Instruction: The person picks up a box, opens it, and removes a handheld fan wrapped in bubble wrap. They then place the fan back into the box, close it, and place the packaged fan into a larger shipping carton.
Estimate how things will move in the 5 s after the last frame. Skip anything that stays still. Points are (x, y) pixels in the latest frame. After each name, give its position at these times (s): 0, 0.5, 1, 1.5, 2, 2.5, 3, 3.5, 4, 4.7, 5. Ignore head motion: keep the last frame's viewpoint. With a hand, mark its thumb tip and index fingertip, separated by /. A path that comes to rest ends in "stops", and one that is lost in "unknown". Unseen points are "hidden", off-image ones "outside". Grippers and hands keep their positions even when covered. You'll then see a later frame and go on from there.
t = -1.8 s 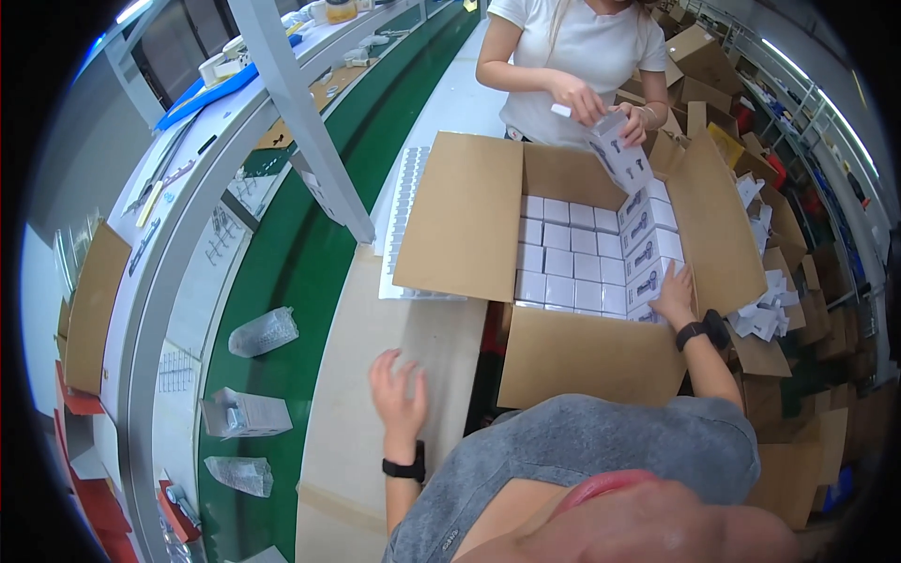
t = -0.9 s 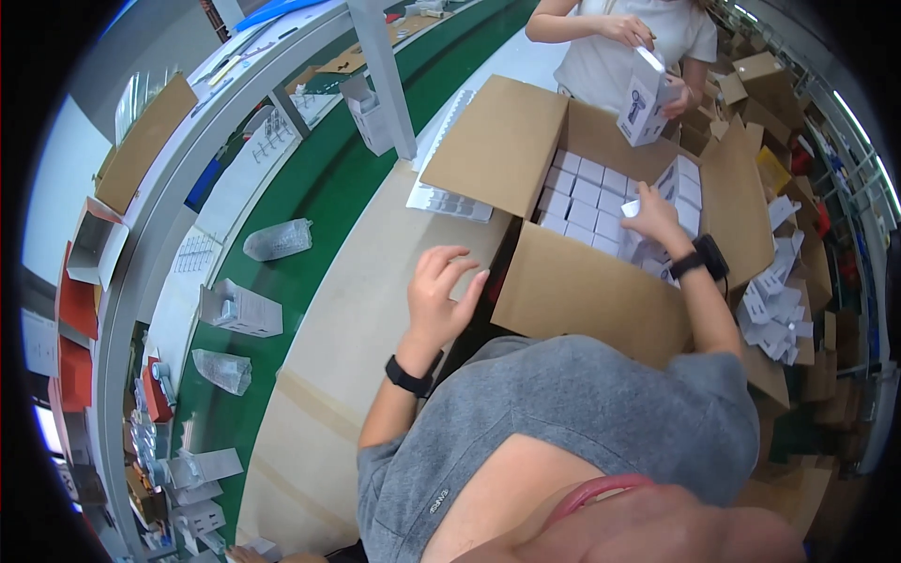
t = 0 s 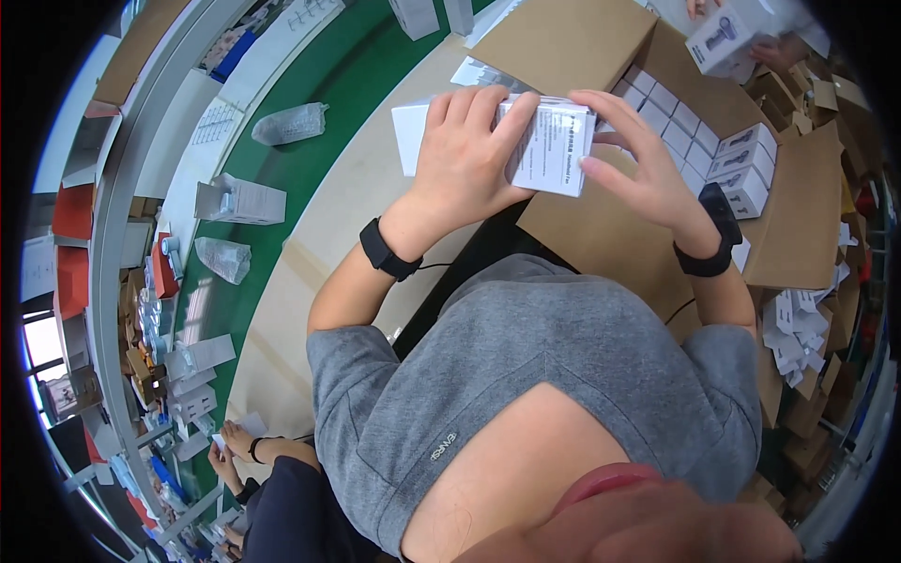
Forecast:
white fan box: (504, 144) (470, 140) (463, 122) (429, 153) (419, 150) (419, 140) (435, 131) (432, 106) (464, 77) (273, 128) (290, 152)
left hand: (540, 175)/(540, 98) (501, 174)/(495, 104) (469, 181)/(440, 117) (422, 156)/(411, 155) (395, 149)/(393, 156) (431, 164)/(429, 156) (437, 153)/(442, 137) (426, 152)/(414, 127) (437, 132)/(394, 99) (298, 122)/(266, 149) (300, 143)/(280, 175)
right hand: (598, 162)/(579, 98) (556, 144)/(542, 108) (537, 119)/(531, 82) (469, 107)/(468, 93) (472, 183)/(466, 170) (452, 167)/(446, 159) (472, 171)/(460, 154) (475, 165)/(454, 133) (471, 156)/(463, 82) (641, 84)/(647, 60) (723, 111)/(729, 102)

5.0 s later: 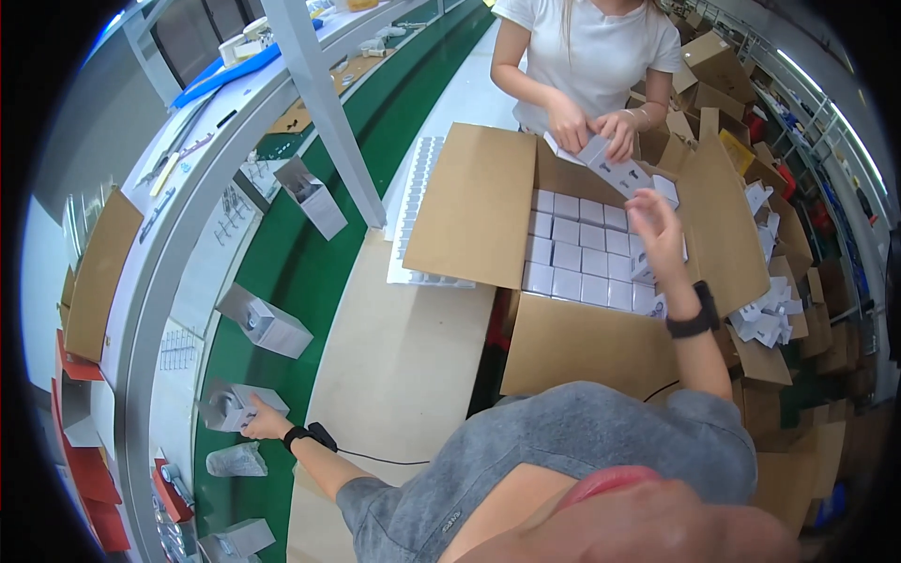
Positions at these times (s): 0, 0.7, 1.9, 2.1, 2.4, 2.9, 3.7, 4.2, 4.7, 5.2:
white fan box: (246, 408) (251, 477) stops
white fan box: (679, 310) (677, 309) (478, 420) (505, 423) (482, 366) (478, 326) (464, 381) (450, 362) (441, 350) (405, 348)
left hand: (252, 393)/(247, 426) (569, 390)/(564, 387) (508, 407)/(434, 331) (498, 426)/(464, 328) (496, 384)/(464, 308) (483, 343)/(471, 286) (486, 379)/(470, 333) (485, 379)/(459, 335) (480, 380)/(442, 342) (426, 354)/(407, 343)
right hand: (636, 214)/(637, 197) (659, 312)/(667, 293) (513, 361)/(468, 314) (527, 363)/(483, 343) (527, 306)/(481, 283) (512, 310)/(482, 278) (506, 351)/(487, 326) (492, 345)/(475, 333) (492, 321)/(469, 310) (443, 290)/(426, 266)

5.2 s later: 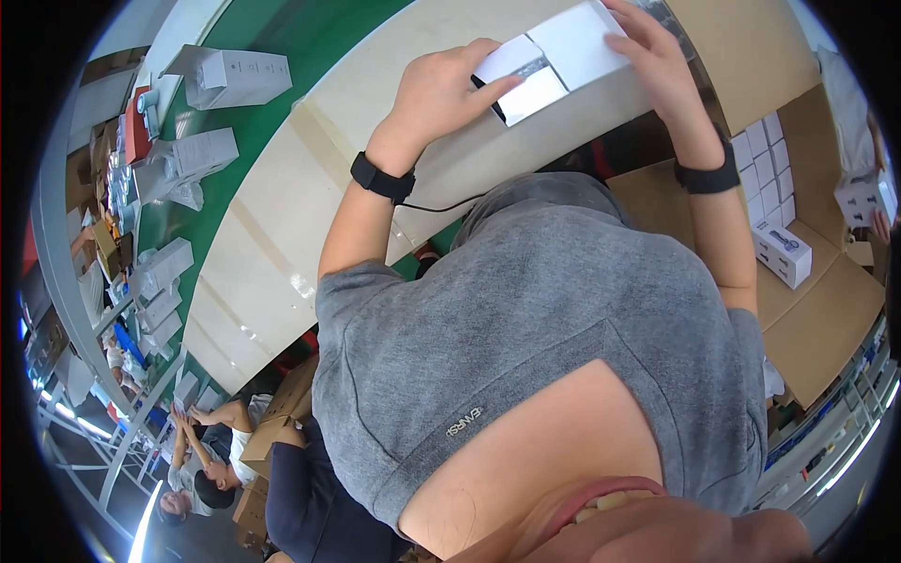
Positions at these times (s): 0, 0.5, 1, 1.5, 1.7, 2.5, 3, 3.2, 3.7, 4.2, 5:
white fan box: (524, 80) (510, 77) (517, 74) (524, 73) (540, 78) (535, 75) (547, 69) (533, 66) (556, 84) (629, 70) outside
blue handheld fan in bubble wrap: hidden (506, 69) (516, 67) (522, 68) (534, 69) (533, 79) (542, 66) (528, 60) (601, 59) (646, 57) (244, 2)
left hand: (517, 82)/(500, 51) (475, 42)/(472, 60) (495, 39)/(492, 34) (535, 93)/(530, 71) (546, 86)/(530, 73) (535, 66)/(539, 45) (559, 65)/(558, 31) (548, 58)/(546, 24) (590, 57)/(588, 24) (624, 81)/(596, 5) (536, 34)/(525, 26)
right hand: (615, 42)/(621, 1) (566, 131)/(544, 91) (586, 115)/(582, 102) (563, 70)/(551, 61) (588, 85)/(575, 77) (572, 59)/(566, 43) (576, 65)/(575, 43) (564, 55)/(562, 43) (637, 69)/(633, 35) (699, 86)/(700, 37) (784, 302)/(800, 300)

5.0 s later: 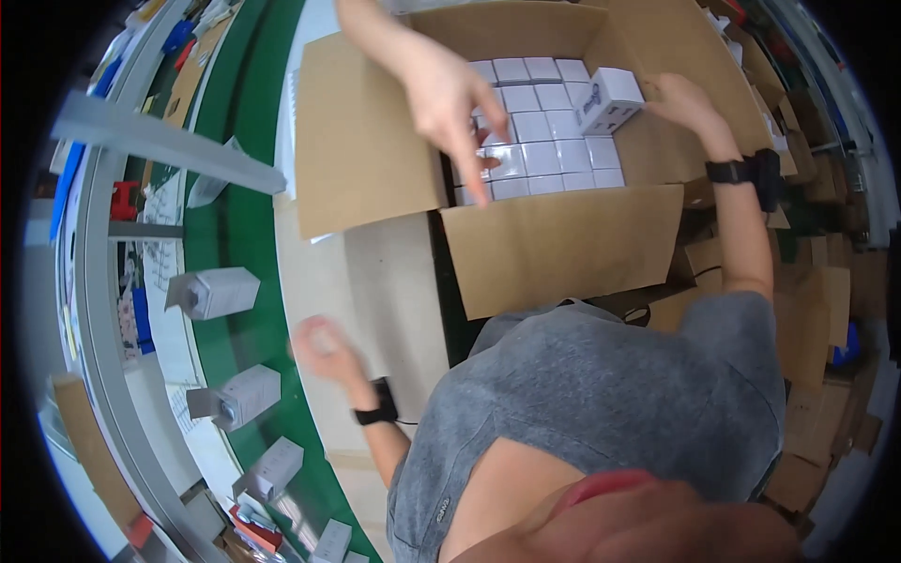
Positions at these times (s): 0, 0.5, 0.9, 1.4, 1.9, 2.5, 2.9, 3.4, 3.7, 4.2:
white fan box: (610, 101) (564, 94) (487, 196) (501, 365) (474, 414) (445, 404) (423, 391) (354, 374) (327, 349) (312, 358)
left hand: (329, 327)/(321, 332) (523, 277)/(516, 267) (519, 202)/(443, 175) (504, 369)/(426, 319) (485, 401)/(439, 370) (465, 398)/(418, 381) (437, 369)/(397, 351) (394, 379)/(344, 334) (362, 363)/(308, 330) (303, 356)/(312, 350)
right hand: (644, 102)/(643, 76) (577, 111)/(572, 57) (504, 196)/(469, 125) (514, 351)/(458, 361) (488, 392)/(456, 408) (467, 385)/(429, 401) (426, 348)/(401, 356) (361, 325)/(341, 321) (323, 330)/(291, 334) (309, 339)/(291, 341)

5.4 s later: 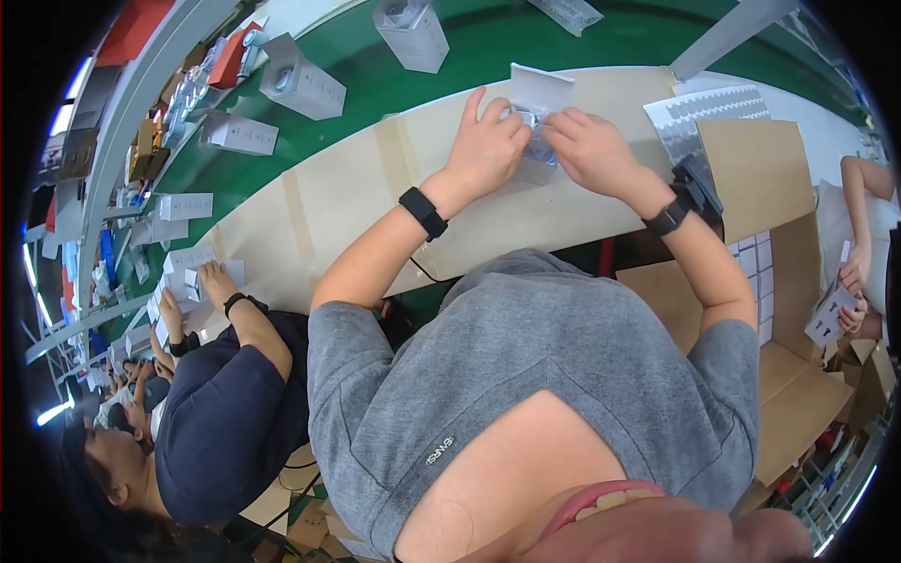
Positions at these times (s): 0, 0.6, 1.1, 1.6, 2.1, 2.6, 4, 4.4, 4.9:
white fan box: (535, 138) (499, 158) (493, 168) (499, 136) (540, 155) (546, 195) (505, 105) (508, 3) (537, 25)
left hand: (519, 145)/(523, 136) (493, 175)/(494, 168) (491, 184)/(482, 183) (493, 168)/(475, 113) (529, 177)/(513, 137) (541, 185)/(543, 147) (516, 103)/(519, 96) (473, 32)/(463, 21) (480, 208)/(475, 193)
right hand: (562, 147)/(554, 138) (526, 153)/(512, 137) (510, 173)/(517, 155) (520, 172)/(525, 161) (538, 169)/(549, 160) (532, 216)/(535, 203) (552, 154)/(571, 98) (506, 39)/outside (530, 76)/(573, 52)

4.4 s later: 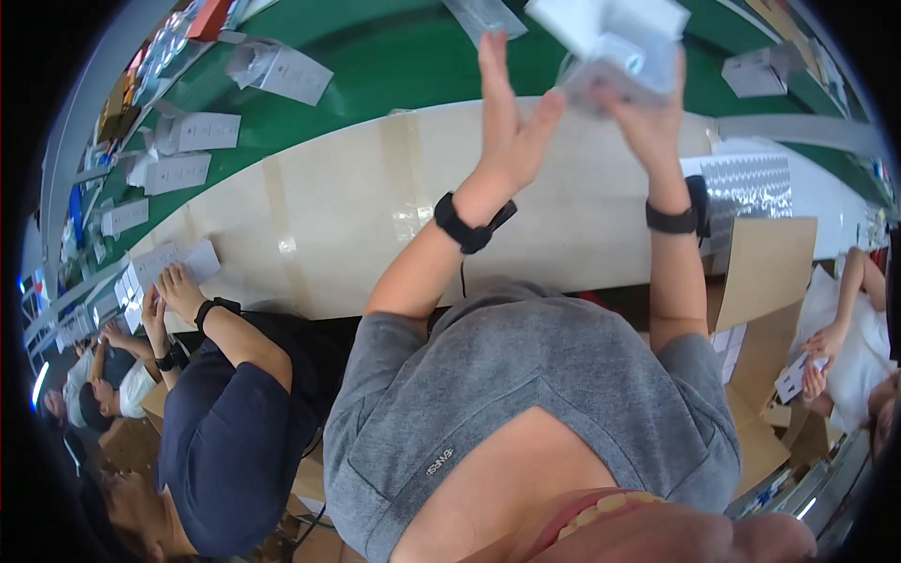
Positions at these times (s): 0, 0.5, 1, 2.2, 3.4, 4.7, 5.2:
white fan box: (617, 56) (646, 107) stops
white fan box: hidden hidden hidden (706, 319) (706, 315) (642, 370) (528, 341)
left hand: (559, 88)/(541, 54) (512, 274)/(509, 254) (612, 362)/(613, 353) (623, 386)/(632, 368) (621, 357)/(618, 339) (608, 375)/(667, 310) (542, 342)/(586, 270)
right hand: (589, 91)/(650, 39) (594, 119)/(645, 91) (728, 492)/(733, 472) (686, 329)/(710, 307) (693, 314)/(711, 304) (652, 414)/(694, 380) (594, 356)/(587, 318)

